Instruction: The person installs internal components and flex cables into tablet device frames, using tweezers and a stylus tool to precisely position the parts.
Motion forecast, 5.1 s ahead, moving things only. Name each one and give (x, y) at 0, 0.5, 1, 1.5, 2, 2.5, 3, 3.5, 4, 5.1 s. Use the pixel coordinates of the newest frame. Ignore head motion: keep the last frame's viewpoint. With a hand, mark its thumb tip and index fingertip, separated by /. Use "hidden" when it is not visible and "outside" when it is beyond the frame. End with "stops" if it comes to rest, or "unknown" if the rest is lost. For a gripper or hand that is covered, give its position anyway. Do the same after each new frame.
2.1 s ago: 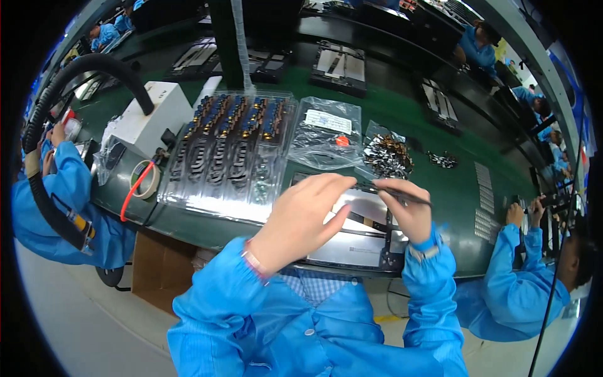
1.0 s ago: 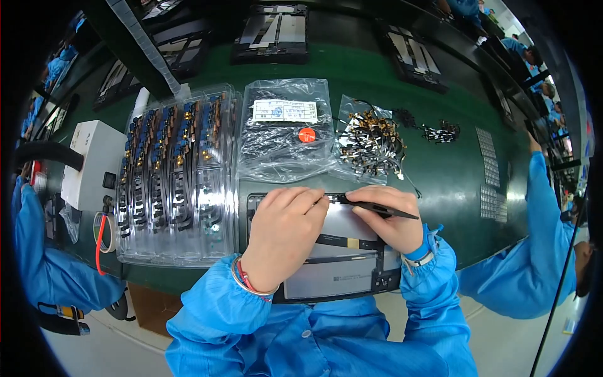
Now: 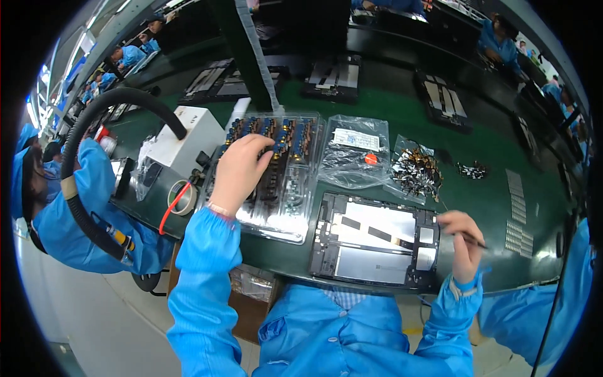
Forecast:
black tweezers: (468, 238) (457, 307) (383, 299) (372, 296) (352, 316) (344, 325) (345, 323) (347, 325) (367, 338) (376, 335)
thin black flex cable: hidden (273, 153) (291, 190) (354, 273) (357, 279) (325, 304) (319, 303) (323, 307) (338, 310) (351, 301)
peeled backing strip: hidden hidden hidden hidden (358, 277) (226, 266) hidden hidden hidden hidden
left hand: (268, 152)/(268, 145) (272, 148)/(273, 143) (274, 245)/(277, 234) (347, 303)/(351, 290) (337, 295)/(343, 288) (214, 274)/(215, 269) (287, 293)/(278, 278) (301, 299)/(301, 293) (327, 316)/(334, 306) (282, 195)/(283, 188)
right hand: (454, 233)/(445, 233) (443, 296)/(437, 295) (365, 299)/(352, 288) (347, 290)/(344, 279) (343, 299)/(346, 289) (330, 315)/(325, 302) (327, 315)/(322, 304) (326, 320)/(323, 307) (334, 321)/(338, 311) (353, 307)/(356, 298)

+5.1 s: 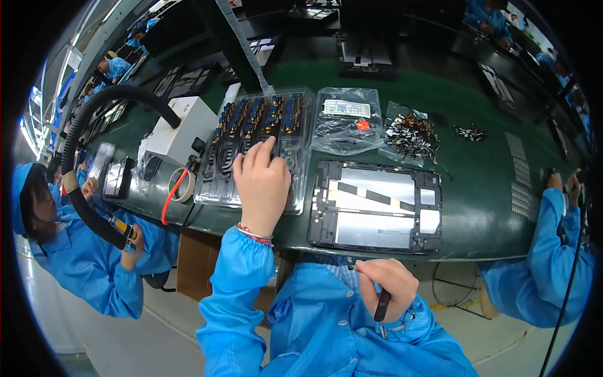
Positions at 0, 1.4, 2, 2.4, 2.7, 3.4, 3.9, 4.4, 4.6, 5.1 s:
black tweezers: (383, 303) (405, 200) (442, 194) (454, 184) (442, 189) (440, 192) (438, 194) (390, 186) (397, 187) hidden
tablet frame with silver panel: (375, 207) (375, 207) (375, 207) (375, 207) (375, 207) (375, 207) (375, 207) (376, 205) (374, 214) (393, 207)
thin black flex cable: (353, 268) (392, 178) (411, 185) (414, 181) (408, 177) (407, 176) (410, 179) hidden hidden hidden
left hand: (277, 167)/(277, 160) (373, 182)/(391, 148) (368, 187)/(388, 165) (364, 191)/(384, 175) (365, 196)/(385, 181) (362, 192)/(385, 180) (385, 199)/(402, 184) (362, 279)/(374, 260) (354, 261)/(369, 252) (420, 260)/(409, 217)
right hand: (357, 274)/(358, 263) (409, 183)/(402, 168) (435, 197)/(440, 185) (439, 185)/(441, 180) (439, 192)/(437, 176) (435, 196)/(434, 178) (436, 195)/(435, 177) (405, 183)/(385, 166) (404, 187)/(384, 174) (435, 181)/(427, 156)

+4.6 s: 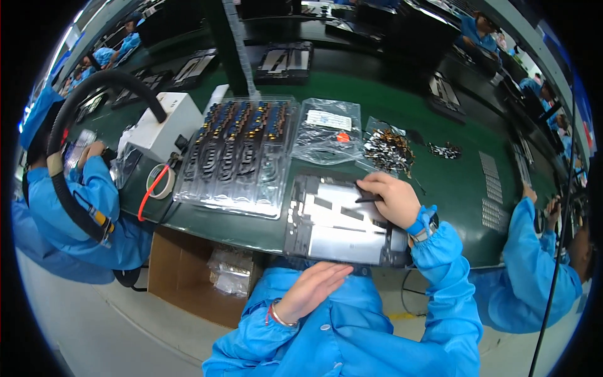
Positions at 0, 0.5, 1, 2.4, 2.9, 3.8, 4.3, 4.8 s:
black tweezers: (370, 199) hidden hidden hidden hidden hidden hidden (379, 299)
tablet frame with silver panel: (349, 222) (381, 207) (395, 252) (355, 231) (350, 67) (305, 63) stops
tablet frame with silver panel and black cable: hidden hidden hidden hidden (247, 64) (247, 64) (196, 49) (163, 98)
black foam pad: hidden (320, 217) (464, 321) hidden hidden hidden hidden hidden
left hand: (328, 267)/(342, 259) (392, 266)/(383, 225) (380, 292)/(412, 279) (293, 268)/(279, 242) (274, 261)/(275, 234) (202, 91)/(205, 94) (199, 55)/(184, 59) (165, 149)/(130, 148)
right hand: (378, 199)/(359, 185) (408, 194)/(401, 171) (418, 230)/(423, 201) (414, 265)/(420, 241) (393, 74)/(394, 74) (398, 212)/(398, 192) (382, 232)/(378, 212) (362, 275)/(355, 263)

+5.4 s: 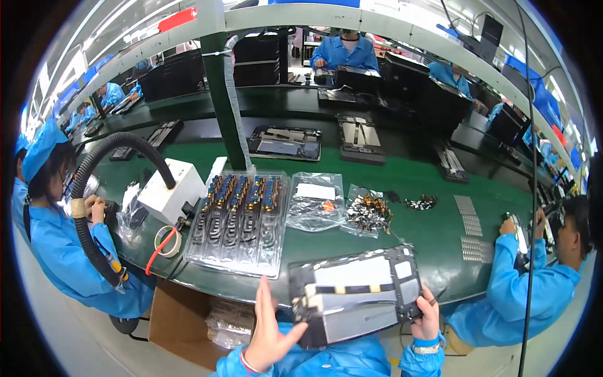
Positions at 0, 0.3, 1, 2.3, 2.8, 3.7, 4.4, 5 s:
black tweezers: (408, 306) (420, 295) (397, 301) (346, 218) (342, 221) (353, 322) (158, 285) (392, 256)
tablet frame with silver panel and black cable: (356, 295) (354, 278) (338, 275) (333, 272) stops
small black component: hidden hidden hidden hidden (313, 221) hidden (146, 292) (232, 275)
left hand: (300, 323)/(270, 283) (310, 328)/(295, 300) (289, 312)/(278, 292) (328, 256)/(317, 234) (327, 256)/(317, 233) (291, 262)/(289, 247) (139, 300)/(140, 288) (296, 278)/(301, 263)
right hand: (416, 298)/(413, 280) (406, 295)/(410, 282) (379, 313)/(396, 285) (334, 223)/(332, 216) (332, 225)/(329, 216) (343, 326)/(334, 320) (136, 292)/(139, 295) (367, 262)/(363, 254)

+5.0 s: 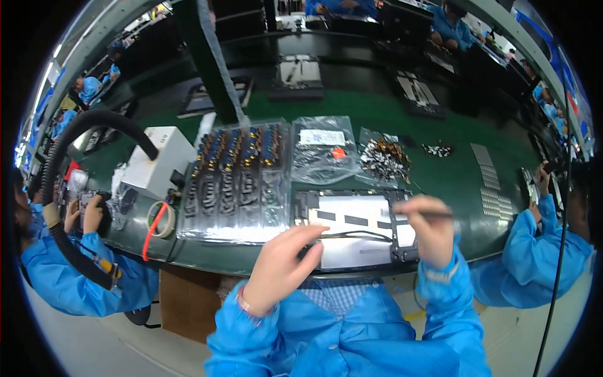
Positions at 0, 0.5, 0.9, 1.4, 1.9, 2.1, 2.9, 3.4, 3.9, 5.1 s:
black tweezers: (426, 215) (390, 193) (390, 194) (390, 195) (423, 187) (471, 228) (403, 267) (376, 280) (375, 254) (359, 306)
thin black flex cable: hidden hidden hidden hidden hidden hidden (232, 168) (248, 146) (342, 266) (319, 299)
small black component: (239, 247) (357, 197) (359, 197) (356, 197) hidden hidden hidden hidden hidden hidden
left hand: (315, 245)/(319, 226) (353, 213)/(352, 191) (350, 216)/(356, 190) (348, 216)/(347, 174) (345, 219)/(346, 182) (281, 208)/(277, 187) (228, 160)/(223, 151) (223, 133)/(220, 128) (328, 285)/(337, 280) (200, 306)/(197, 302)
right hand: (397, 222)/(392, 212) (374, 199)/(369, 193) (372, 200)/(368, 193) (374, 200)/(369, 193) (406, 196)/(401, 190) (453, 232)/(450, 234) (378, 273)/(367, 275) (350, 286)/(337, 290) (341, 260)/(331, 252) (332, 311)/(322, 301)

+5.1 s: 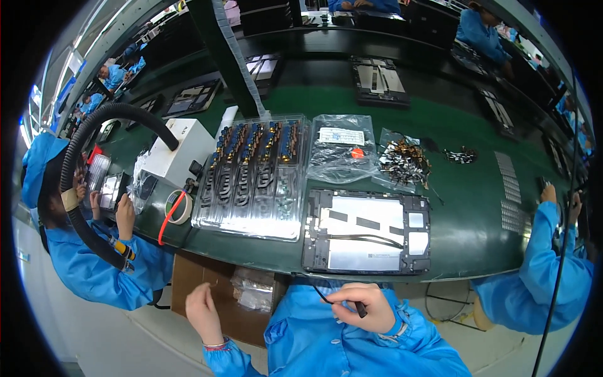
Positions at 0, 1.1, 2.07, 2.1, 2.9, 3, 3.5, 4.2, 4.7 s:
black tweezers: (360, 307) (386, 304) (406, 313) (416, 309) (375, 225) (376, 227) (430, 220) (428, 210) (426, 208)
thin black flex cable: (321, 295) (343, 282) (365, 274) (376, 276) (377, 197) (379, 197) (401, 211) (397, 199) (409, 197)
left hand: (208, 288)/(206, 284) (340, 287)/(336, 275) (251, 217)/(253, 209) (249, 220)/(253, 207) (362, 201)/(370, 169) (363, 203)/(375, 169) (364, 208)/(383, 187) (363, 210)/(373, 202) (382, 218)/(380, 216)
right hand: (332, 308)/(324, 298) (344, 292)/(347, 280) (374, 285)/(376, 276) (387, 280)/(388, 271) (386, 208)/(382, 199) (382, 210)/(380, 200) (430, 217)/(430, 203) (425, 209)/(426, 198) (425, 211)/(425, 196)

